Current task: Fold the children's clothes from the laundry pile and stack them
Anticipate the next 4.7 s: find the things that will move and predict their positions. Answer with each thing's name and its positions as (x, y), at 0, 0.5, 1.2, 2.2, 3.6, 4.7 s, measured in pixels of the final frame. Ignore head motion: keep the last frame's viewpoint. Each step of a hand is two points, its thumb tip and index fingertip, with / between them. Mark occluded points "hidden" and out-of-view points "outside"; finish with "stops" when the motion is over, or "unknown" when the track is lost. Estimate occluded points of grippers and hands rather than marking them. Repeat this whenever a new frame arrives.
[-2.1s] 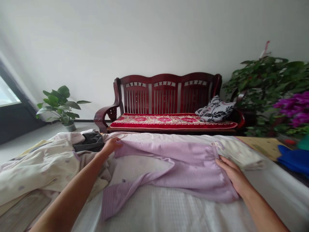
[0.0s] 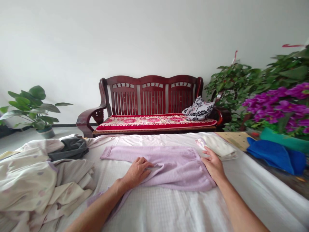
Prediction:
lilac children's pants: (168, 166) (168, 167) (169, 168) (171, 167) (169, 165) (158, 168)
left hand: (150, 170)/(155, 167) (149, 169)/(154, 167) (148, 170)/(154, 167) (164, 178)/(166, 169) (119, 196)/(121, 187) (83, 210)/(106, 194)
right hand: (201, 157)/(204, 147) (202, 154)/(202, 148) (203, 156)/(202, 154) (186, 146)/(187, 146) (187, 162)/(186, 164) (185, 167)/(185, 171)

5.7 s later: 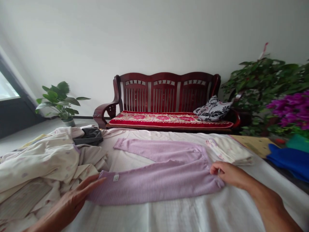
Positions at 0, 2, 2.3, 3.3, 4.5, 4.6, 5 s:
lilac children's pants: (167, 168) (163, 151) (162, 147) (163, 156) (161, 158) stops
left hand: (89, 195)/(103, 180) (119, 142)/(123, 139) (116, 134)/(117, 133) (107, 154)/(113, 155) (130, 161)/(132, 157) stops

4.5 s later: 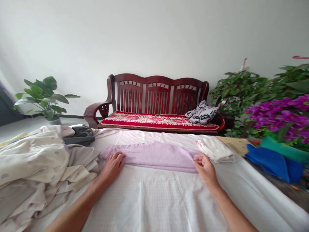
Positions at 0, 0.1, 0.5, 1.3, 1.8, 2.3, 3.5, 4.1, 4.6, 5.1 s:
left hand: (123, 161)/(126, 157) (123, 161)/(126, 157) (123, 161)/(126, 157) (124, 163)/(128, 159) (123, 159)/(125, 160) (120, 158)/(122, 158) (113, 156)/(116, 151) (108, 151)/(115, 147) (108, 152)/(113, 149) (107, 155)/(114, 151)
right hand: (194, 160)/(196, 152) (194, 160)/(195, 153) (194, 159)/(193, 158) (202, 161)/(201, 158) (202, 163)/(200, 158) (207, 168)/(205, 163) (208, 168)/(200, 160) (196, 166)/(193, 165) (196, 168)/(193, 167) (201, 173)/(196, 174)

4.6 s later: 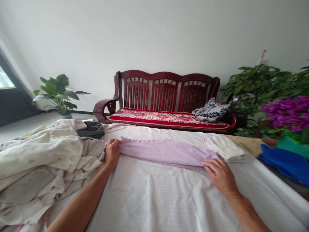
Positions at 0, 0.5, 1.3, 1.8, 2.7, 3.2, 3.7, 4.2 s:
left hand: (117, 145)/(122, 143) (116, 149)/(122, 145) (169, 162)/(167, 150) (160, 157)/(161, 152) (171, 140)/(172, 141) (168, 141)/(174, 139) (167, 140)/(169, 137) (153, 139)/(152, 140)
right hand: (205, 166)/(201, 164) (209, 170)/(204, 171) (186, 171)/(181, 159) (210, 156)/(205, 157) (205, 146)/(205, 153) (208, 149)/(205, 146) (207, 151)/(208, 148) (187, 149)/(182, 146)

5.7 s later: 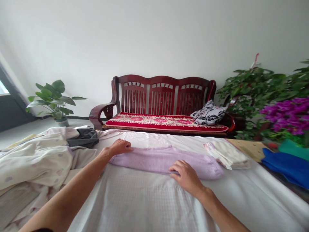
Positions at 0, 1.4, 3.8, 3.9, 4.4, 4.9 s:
left hand: (133, 148)/(128, 151) (177, 163)/(175, 151) (174, 168)/(175, 158) (172, 168)/(173, 158) (160, 150)/(161, 149) (160, 146)/(159, 147)
right hand: (171, 172)/(170, 172) (188, 168)/(186, 171) (206, 173)/(198, 168) (211, 174)/(203, 169) (211, 160)/(213, 159) (211, 156)/(211, 152)

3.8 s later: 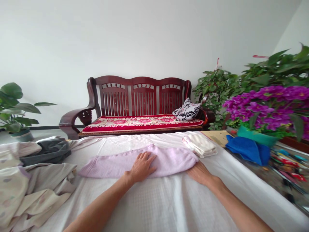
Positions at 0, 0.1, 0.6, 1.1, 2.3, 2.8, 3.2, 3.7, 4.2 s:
left hand: (156, 166)/(157, 156) (154, 167)/(155, 156) (141, 151)/(143, 150) (141, 147)/(141, 148) (132, 156)/(135, 150) (123, 152)/(124, 153) (123, 152)/(124, 153) (129, 151)/(130, 152) (128, 149)/(129, 149)
right hand: (184, 164)/(177, 161) (188, 165)/(181, 162) (188, 152)/(189, 151) (187, 149)/(187, 145) (176, 161)/(173, 153) (176, 161)/(173, 153) (176, 159)/(173, 153) (185, 152)/(183, 148) (187, 151)/(187, 145)

